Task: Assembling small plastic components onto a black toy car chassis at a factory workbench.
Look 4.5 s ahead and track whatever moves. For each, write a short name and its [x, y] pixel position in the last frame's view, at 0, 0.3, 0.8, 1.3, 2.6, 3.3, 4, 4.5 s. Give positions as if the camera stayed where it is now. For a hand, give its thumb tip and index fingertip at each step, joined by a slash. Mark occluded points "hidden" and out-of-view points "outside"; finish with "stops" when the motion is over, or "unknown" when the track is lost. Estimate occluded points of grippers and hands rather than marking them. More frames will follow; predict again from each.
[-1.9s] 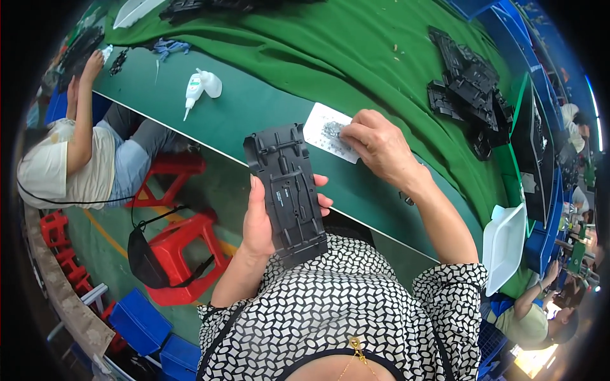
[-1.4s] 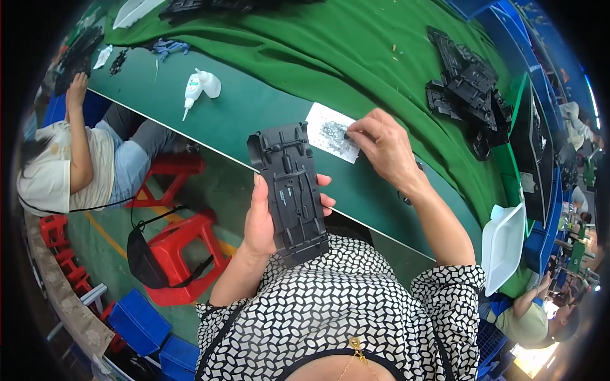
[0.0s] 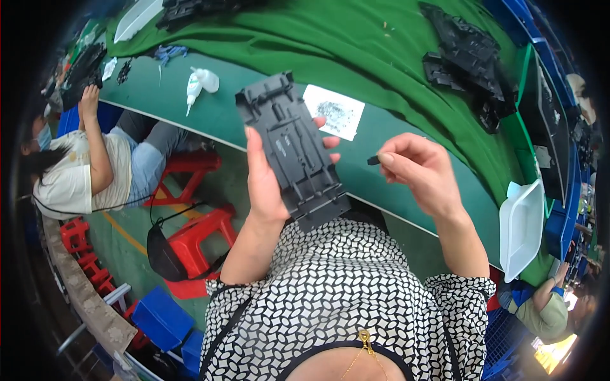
black toy car chassis: [292, 152] [295, 143] [297, 143] [299, 143] [284, 207] [289, 208] [287, 151] [288, 150]
small black plastic component: [374, 160] [366, 191] [361, 201] [359, 203] [354, 194] [354, 192] hidden hidden
small black plastic component: hidden hidden hidden hidden hidden hidden [411, 140] [427, 149]
left hand: [244, 130]/[314, 120] [240, 127]/[318, 108] [226, 146]/[321, 105] [227, 152]/[326, 109] [215, 268]/[338, 163] [221, 271]/[339, 168] [224, 150]/[290, 114] [230, 143]/[288, 112]
right hand: [384, 155]/[380, 156] [379, 197]/[380, 188] [378, 212]/[375, 201] [377, 213]/[373, 202] [359, 204]/[356, 214] [360, 203]/[354, 213] [419, 147]/[422, 138] [434, 149]/[429, 149]

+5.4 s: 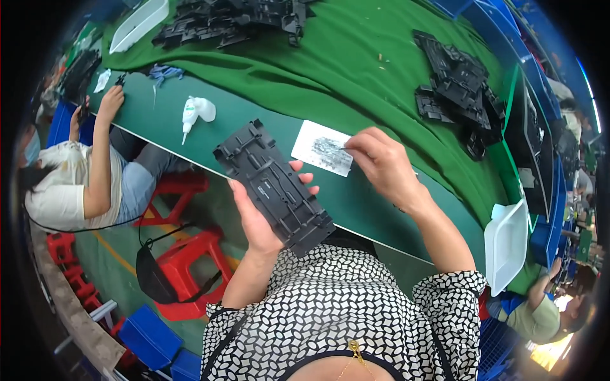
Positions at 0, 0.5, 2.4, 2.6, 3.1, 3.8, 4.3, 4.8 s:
black toy car chassis: [274, 188] [277, 188] [271, 186] [273, 183] [309, 167] [333, 167] [339, 167] [334, 160]
small black plastic component: [343, 148] [331, 150] [351, 162] [354, 170] [347, 234] [343, 239] [342, 240] [344, 235]
left hand: [224, 183]/[284, 158] [228, 180]/[287, 159] [221, 177]/[278, 151] [224, 171]/[285, 150] [257, 142]/[324, 133] [295, 145]/[348, 136] [305, 144]/[355, 139] [301, 155]/[350, 131]
right hand: [355, 153]/[353, 145] [346, 154]/[340, 148] [358, 158]/[364, 161] [361, 168]/[366, 170] [359, 236]/[354, 228] [360, 244]/[353, 237] [362, 249]/[355, 236] [363, 241]/[358, 231]

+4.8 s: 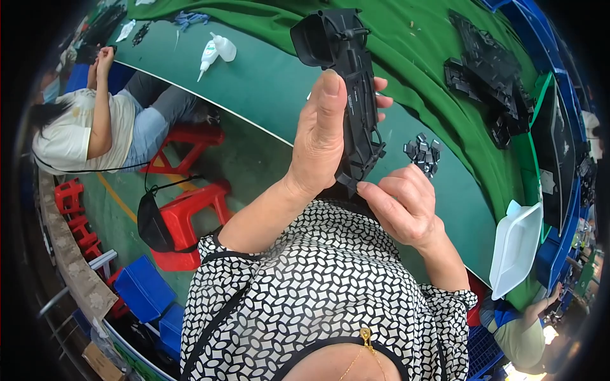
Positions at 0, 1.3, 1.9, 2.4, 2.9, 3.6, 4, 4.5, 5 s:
black toy car chassis: [351, 100] [336, 95] [320, 83] outside outside stops
black toy car chassis: [491, 67] [491, 67] [491, 67] [491, 67] [491, 67] [498, 63] [428, 18] [299, 103] [298, 119]
left hand: [313, 77]/[371, 76] [328, 130]/[365, 72] [272, 45]/[330, 40] outside outside [493, 88]/[474, 32] [400, 21]/[423, 26] [270, 122]/[299, 83] [278, 127]/[302, 93]
right hand: [372, 199]/[368, 184] [363, 184]/[354, 200] [443, 207]/[441, 209] [439, 205]/[440, 206] [437, 204]/[439, 207] [433, 204]/[435, 207] [439, 197]/[440, 196] [434, 165]/[437, 155] [441, 162]/[442, 152]

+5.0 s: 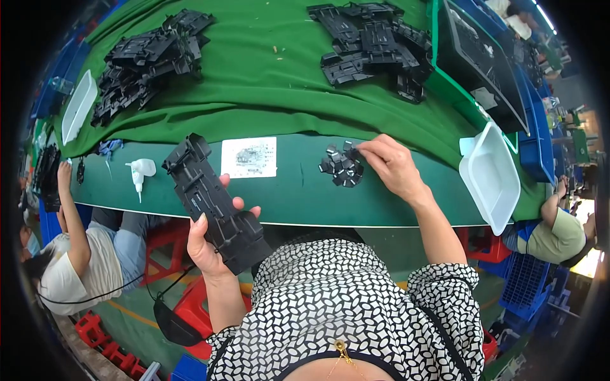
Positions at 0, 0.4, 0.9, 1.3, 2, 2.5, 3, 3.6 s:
black toy car chassis: [215, 205] [212, 207] [203, 214] [201, 218] [205, 219] stops
small black plastic component: [354, 148] [332, 156] [257, 151] [249, 152] [259, 157] [264, 156] [249, 158] [254, 164]
left hand: [204, 220]/[211, 178] [209, 217]/[212, 181] [214, 223]/[210, 192] [211, 224]/[209, 195] [215, 225]/[212, 195] [217, 225]/[214, 193] unknown
right hand: [365, 156]/[360, 147] [343, 158]/[336, 153] [266, 151]/[261, 145] [266, 150]/[262, 149] [274, 152]/[273, 153] [273, 155]/[273, 151] [266, 155]/[264, 157] [271, 160]/[266, 161]

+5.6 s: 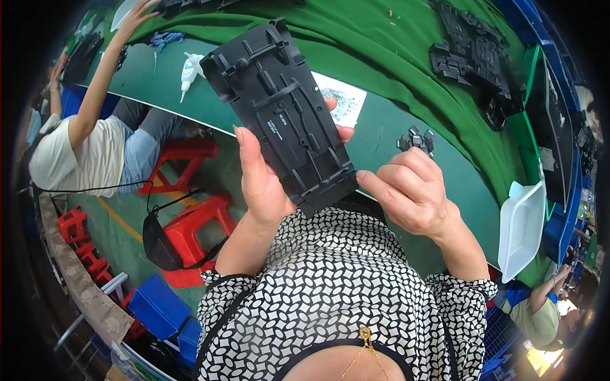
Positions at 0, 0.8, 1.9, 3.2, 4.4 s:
black toy car chassis: [282, 119] [287, 118] [285, 122] [301, 125] [278, 132]
small black plastic component: [354, 177] [352, 179] [351, 184] [344, 144] hidden
left hand: [222, 129]/[308, 92] [229, 149]/[318, 100] [223, 164]/[316, 104] [264, 99]/[313, 83] [235, 119]/[279, 95]
right hand: [377, 192]/[370, 175] [374, 195]/[371, 184] [372, 204]/[366, 191] [356, 149]/[354, 147] [429, 142]/[431, 135]

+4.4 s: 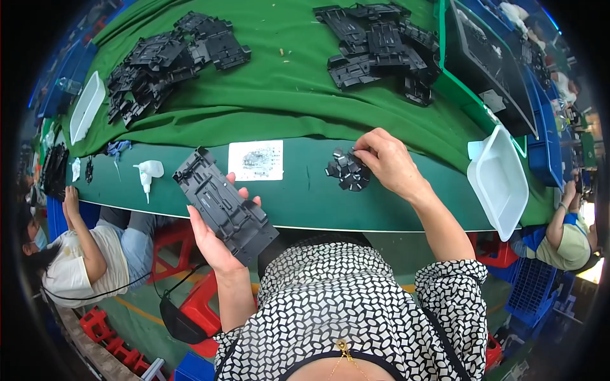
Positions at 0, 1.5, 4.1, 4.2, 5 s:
small black plastic component: [352, 152] [270, 153] [272, 163] [271, 163] [276, 147]
right hand: [360, 154]/[361, 146] [283, 150]/[277, 148] [271, 157]/[278, 157] [270, 157]/[277, 157] [284, 145]/[286, 143]

